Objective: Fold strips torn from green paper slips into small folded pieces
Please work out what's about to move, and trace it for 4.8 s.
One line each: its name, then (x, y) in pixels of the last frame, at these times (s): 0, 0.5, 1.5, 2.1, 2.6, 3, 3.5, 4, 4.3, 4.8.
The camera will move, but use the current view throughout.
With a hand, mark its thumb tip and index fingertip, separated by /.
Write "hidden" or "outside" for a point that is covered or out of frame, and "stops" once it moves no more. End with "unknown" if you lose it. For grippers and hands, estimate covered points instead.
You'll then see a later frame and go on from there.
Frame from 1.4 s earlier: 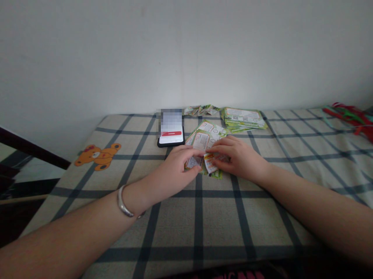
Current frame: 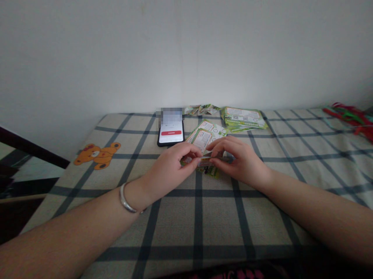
left hand: (197, 160)/(201, 159) (197, 156)/(200, 155) (193, 156)/(197, 151) (195, 158)/(198, 154) (199, 159)/(201, 154) (199, 160)/(199, 159) (196, 158)/(193, 157) stops
right hand: (213, 160)/(214, 160) (213, 163)/(213, 165) (211, 175)/(203, 180) (215, 160)/(211, 161) (210, 156)/(208, 156) (210, 157)/(211, 156) (212, 156)/(216, 156) stops

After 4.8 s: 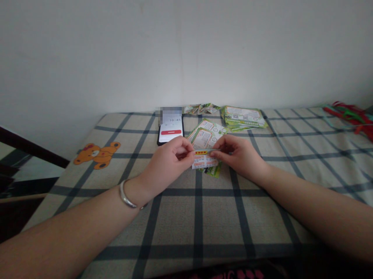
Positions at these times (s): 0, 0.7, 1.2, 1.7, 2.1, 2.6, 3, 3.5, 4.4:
left hand: (196, 154)/(192, 154) (197, 153)/(195, 151) (196, 152)/(198, 149) (193, 155)/(198, 154) (193, 158)/(197, 158) (194, 158)/(195, 158) (195, 157)/(197, 157) (196, 160)/(194, 162) (198, 164)/(192, 163)
right hand: (209, 155)/(215, 153) (211, 151)/(215, 149) (210, 152)/(211, 149) (210, 154)/(212, 155) (210, 156)/(211, 157) (209, 156)/(212, 157) (210, 157)/(208, 158) (208, 162)/(209, 161) (203, 165)/(210, 158)

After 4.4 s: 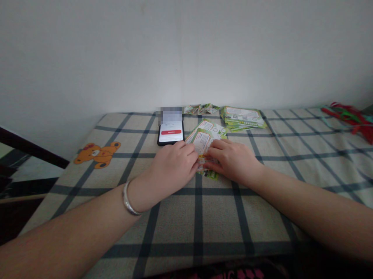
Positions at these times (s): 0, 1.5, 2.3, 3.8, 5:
left hand: (198, 164)/(192, 162) (196, 168)/(195, 170) (192, 174)/(191, 179) (187, 175)/(192, 179) (199, 172)/(198, 157)
right hand: (203, 164)/(210, 158) (211, 174)/(201, 173) (210, 175)/(202, 173) (229, 171)/(221, 175) (214, 164)/(215, 159)

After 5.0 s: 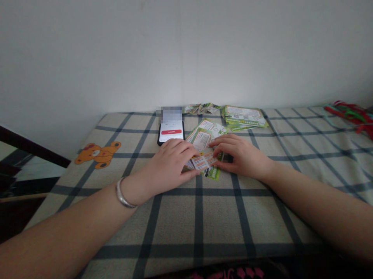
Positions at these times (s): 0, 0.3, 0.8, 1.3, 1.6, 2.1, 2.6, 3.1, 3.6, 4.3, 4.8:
left hand: (199, 172)/(198, 157) (196, 169)/(200, 154) (199, 162)/(203, 152) (194, 161)/(200, 156) (194, 160)/(198, 159) (196, 164)/(200, 164) (194, 163)/(197, 162) (199, 164)/(203, 165) (200, 167)/(206, 168) stops
right hand: (214, 164)/(215, 159) (214, 164)/(209, 146) (218, 152)/(214, 151) (224, 151)/(221, 153) (223, 155)/(222, 159) (219, 163)/(212, 162) (218, 166)/(211, 168) (221, 169)/(216, 172) (218, 166)/(214, 167) (212, 160)/(215, 163) (212, 159)/(217, 162)

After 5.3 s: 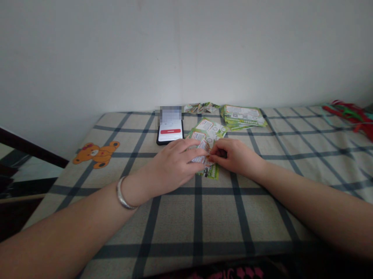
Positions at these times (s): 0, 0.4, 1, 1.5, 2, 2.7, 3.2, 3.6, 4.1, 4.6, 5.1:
right hand: (211, 158)/(215, 159) (211, 157)/(214, 158) (212, 156)/(217, 158) (212, 155)/(217, 158) (214, 161)/(211, 160) (213, 163)/(212, 164) (213, 166)/(211, 166) (211, 170)/(210, 169) (213, 167)/(214, 170) (219, 165)/(221, 169) (225, 163)/(226, 166)

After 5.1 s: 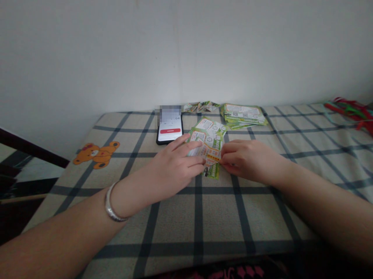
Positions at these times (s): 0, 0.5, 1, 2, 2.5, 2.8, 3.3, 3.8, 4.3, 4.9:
green printed paper slip: (207, 147) (207, 147) (207, 147) (207, 147) (207, 147) (206, 149) (206, 151) (205, 151) (204, 153) (204, 160)
left hand: (196, 170)/(205, 169) (195, 170)/(204, 170) (197, 170)/(204, 171) (197, 172)/(202, 171) (199, 169)/(201, 166) (201, 168)/(199, 165) (198, 164)/(196, 165) (200, 162)/(198, 164) (190, 161)/(197, 161) (193, 158)/(192, 158)
right hand: (225, 163)/(226, 167) (230, 162)/(231, 166) (231, 162)/(229, 166) (223, 160)/(223, 161) (220, 160)/(221, 159) (214, 163)/(216, 162) (214, 167)/(216, 164) (208, 174)/(211, 166) (218, 157)/(214, 155) (222, 150)/(221, 149)

